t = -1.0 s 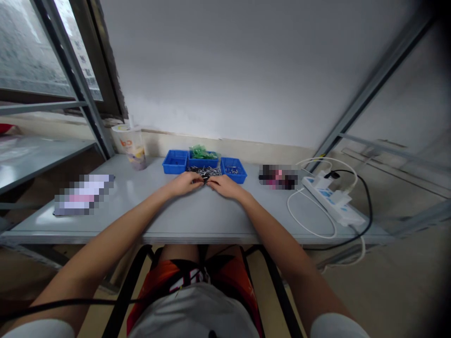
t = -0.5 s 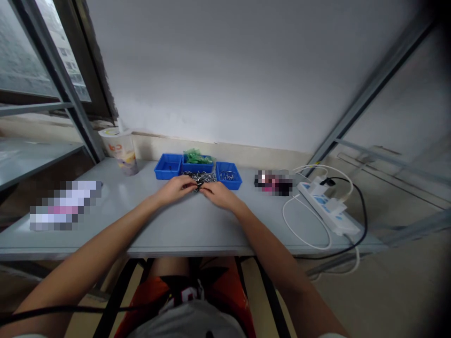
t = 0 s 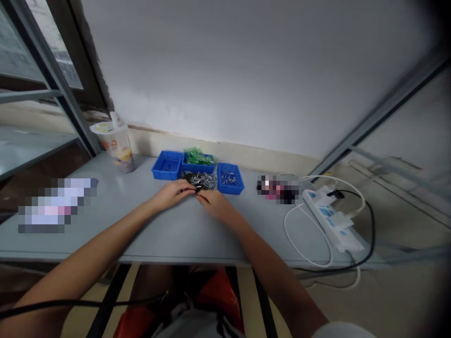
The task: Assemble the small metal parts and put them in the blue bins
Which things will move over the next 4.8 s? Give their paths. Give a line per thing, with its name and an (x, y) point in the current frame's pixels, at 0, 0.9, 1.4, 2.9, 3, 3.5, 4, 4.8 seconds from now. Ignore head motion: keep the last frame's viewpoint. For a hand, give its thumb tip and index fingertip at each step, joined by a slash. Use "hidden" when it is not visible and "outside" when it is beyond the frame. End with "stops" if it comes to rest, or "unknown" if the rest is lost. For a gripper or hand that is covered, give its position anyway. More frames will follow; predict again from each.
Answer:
left hand: (194, 193)/(196, 193) (196, 196)/(198, 195) (197, 198)/(198, 197) (194, 194)/(197, 193) (193, 194)/(196, 193) (190, 191)/(192, 189) (191, 192)/(193, 190) (162, 166)/(163, 161)
right hand: (197, 198)/(198, 202) (198, 198)/(200, 202) (198, 197)/(198, 201) (201, 194)/(199, 195) (200, 194)/(198, 195) (194, 194)/(193, 194) (197, 194)/(195, 195) (203, 192)/(200, 189)

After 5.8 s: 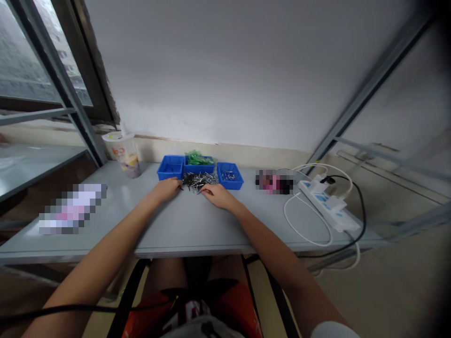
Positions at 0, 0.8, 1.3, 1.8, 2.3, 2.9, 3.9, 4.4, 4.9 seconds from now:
small black metal clip: (181, 184) (199, 188) stops
left hand: (178, 188)/(182, 190) (197, 191)/(200, 190) (197, 189)/(198, 188) (199, 187)/(200, 185) (200, 192)/(199, 191) (197, 193)/(199, 191) (198, 189)/(200, 187) (198, 187)/(199, 186) (197, 192)/(198, 191)

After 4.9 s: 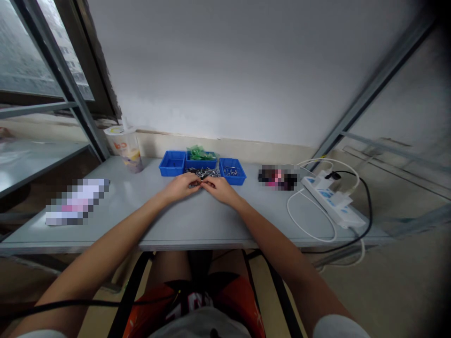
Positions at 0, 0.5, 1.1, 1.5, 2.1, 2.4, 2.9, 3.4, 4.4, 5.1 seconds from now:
small black metal clip: (201, 182) (202, 182) (201, 179) (173, 163) hidden hidden hidden hidden hidden hidden
left hand: (200, 186)/(200, 186) (199, 187)/(201, 186) (197, 183)/(199, 181) (174, 166)/(176, 164) (197, 187)/(197, 188) (200, 190)/(198, 190) (196, 186)/(196, 188) (196, 182)/(196, 185) (202, 182)/(204, 182) (200, 183)/(202, 182)
right hand: (202, 184)/(201, 187) (204, 185)/(201, 187) (205, 183)/(203, 184) (207, 185)/(206, 184) (210, 189)/(207, 188) (210, 190)/(207, 187) (209, 188)/(206, 185) (207, 181)/(205, 182) (203, 184)/(202, 187) (206, 183)/(204, 186)

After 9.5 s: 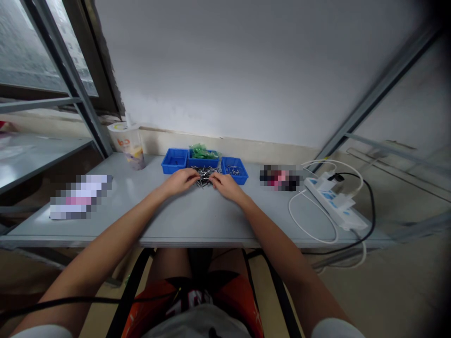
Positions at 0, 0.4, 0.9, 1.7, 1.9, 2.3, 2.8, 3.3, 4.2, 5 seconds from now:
small silver metal piece: (209, 177) (209, 176) (226, 167) hidden hidden hidden hidden hidden hidden hidden
left hand: (199, 178)/(199, 180) (199, 177)/(197, 182) (199, 181)/(199, 182) (188, 183)/(191, 184) (194, 183)/(195, 184) (200, 186)/(198, 187) (201, 186)/(202, 187) (199, 184)/(201, 185) stops
right hand: (210, 179)/(210, 183) (209, 180)/(210, 184) (226, 170)/(224, 172) (213, 180)/(212, 182) (211, 181)/(208, 181) (207, 186)/(204, 187) (207, 187)/(205, 189) (209, 183)/(207, 184) (206, 185)/(205, 186) (209, 182)/(207, 184)

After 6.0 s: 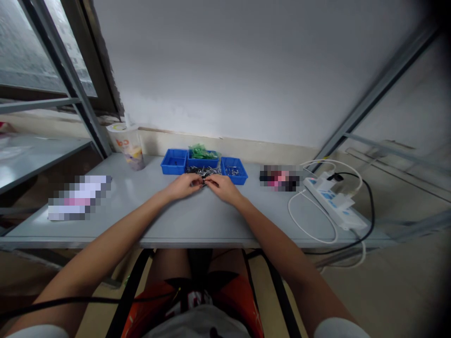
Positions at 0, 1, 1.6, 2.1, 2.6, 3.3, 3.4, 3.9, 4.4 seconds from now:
small black metal clip: (204, 180) (203, 179) (204, 180) (183, 164) hidden hidden hidden hidden hidden
left hand: (201, 186)/(202, 186) (201, 183)/(200, 184) (203, 186)/(202, 186) (184, 170)/(184, 167) (196, 188)/(197, 190) (194, 188)/(195, 187) (196, 189)/(196, 188) (198, 187)/(200, 186) (200, 183)/(199, 186)

